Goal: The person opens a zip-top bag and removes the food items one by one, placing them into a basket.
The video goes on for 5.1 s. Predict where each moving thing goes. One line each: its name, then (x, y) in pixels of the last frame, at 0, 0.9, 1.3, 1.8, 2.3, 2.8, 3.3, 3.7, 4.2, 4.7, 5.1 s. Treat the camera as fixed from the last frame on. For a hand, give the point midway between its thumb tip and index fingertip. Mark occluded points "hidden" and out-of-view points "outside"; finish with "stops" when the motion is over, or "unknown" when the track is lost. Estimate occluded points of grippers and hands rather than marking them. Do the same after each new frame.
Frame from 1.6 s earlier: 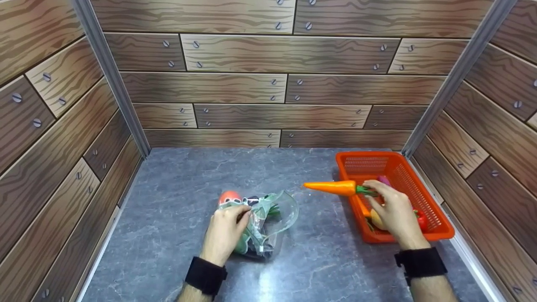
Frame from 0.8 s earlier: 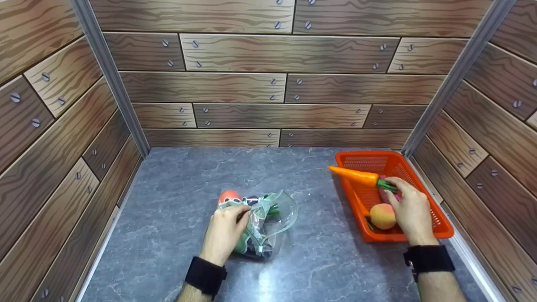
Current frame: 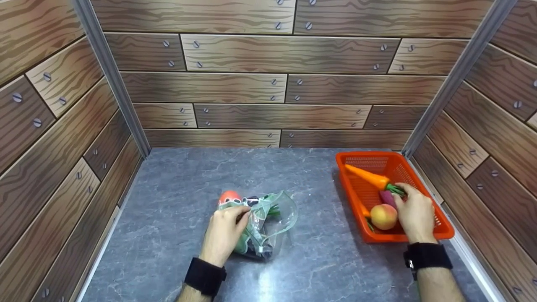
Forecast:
orange carrot with green top: (374, 180) (376, 191) (375, 194) (365, 196) stops
right hand: (398, 192) (397, 202) (395, 204) (384, 205) (383, 201) (370, 192) (351, 196) (330, 204) (308, 210) (294, 212) (289, 212)

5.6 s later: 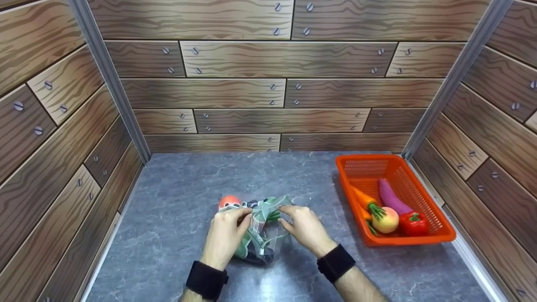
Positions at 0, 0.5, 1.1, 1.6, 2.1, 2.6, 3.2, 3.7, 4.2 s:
orange carrot with green top: hidden hidden (267, 217) (265, 221) (265, 224) (265, 230) (265, 230) (271, 223) (276, 216)
right hand: (287, 217) (285, 218) (282, 222) (283, 224) (286, 227) (283, 234) (287, 229) (290, 222) (299, 215)

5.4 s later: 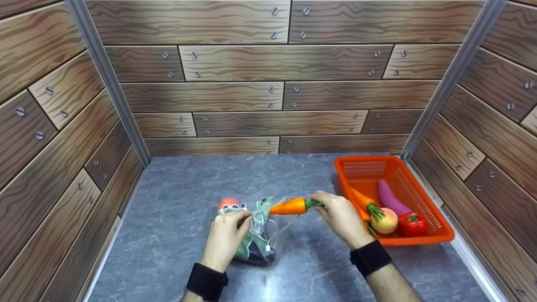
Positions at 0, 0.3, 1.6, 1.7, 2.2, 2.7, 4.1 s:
orange carrot with green top: (294, 206) (299, 204) (324, 198) (326, 198) (342, 189) (359, 182) (380, 191)
right hand: (319, 206) (326, 204) (352, 200) (354, 200) (372, 195) (386, 191) (405, 200)

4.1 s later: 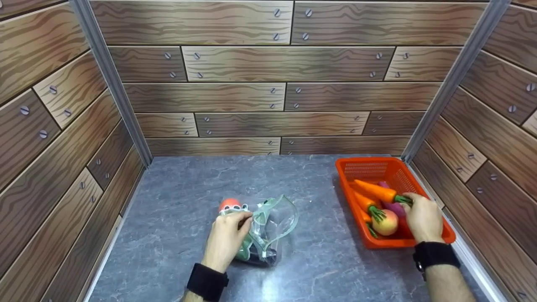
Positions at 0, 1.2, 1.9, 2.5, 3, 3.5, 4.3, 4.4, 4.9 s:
right hand: (406, 201) (400, 206) (402, 208) (395, 210) (386, 194) (363, 191) (333, 201) (330, 202) (316, 209)

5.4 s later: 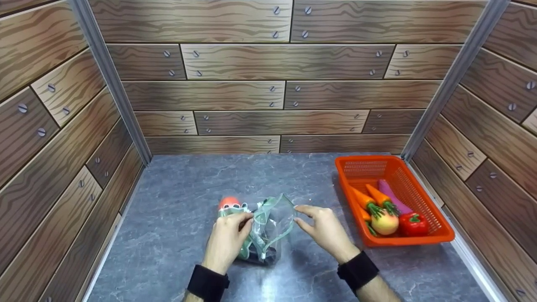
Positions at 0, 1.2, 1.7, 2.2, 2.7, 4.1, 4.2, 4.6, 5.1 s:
clear zip-top bag with green print: (262, 231) (258, 230) (256, 230) (255, 232) (255, 231) (255, 219) (255, 218) stops
slim dark purple eggplant: hidden hidden hidden hidden hidden (274, 194) (276, 193) (283, 189) (302, 183)
left hand: (261, 220) (259, 221) (258, 223) (258, 224) (259, 219) (262, 189) stops
right hand: (301, 216) (276, 230) (272, 240) (272, 244) (274, 236) (296, 196) (298, 194) (311, 191) (332, 186)

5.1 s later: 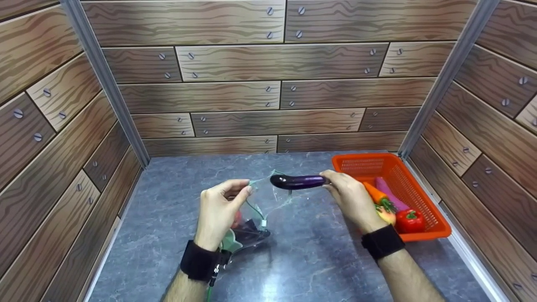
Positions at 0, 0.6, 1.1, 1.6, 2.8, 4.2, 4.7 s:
slim dark purple eggplant: (299, 182) (317, 176) (341, 169) (359, 167) (373, 187) (360, 184) hidden
right hand: (328, 184) (345, 181) (366, 176) (383, 176) (393, 194) (369, 180) (345, 175)

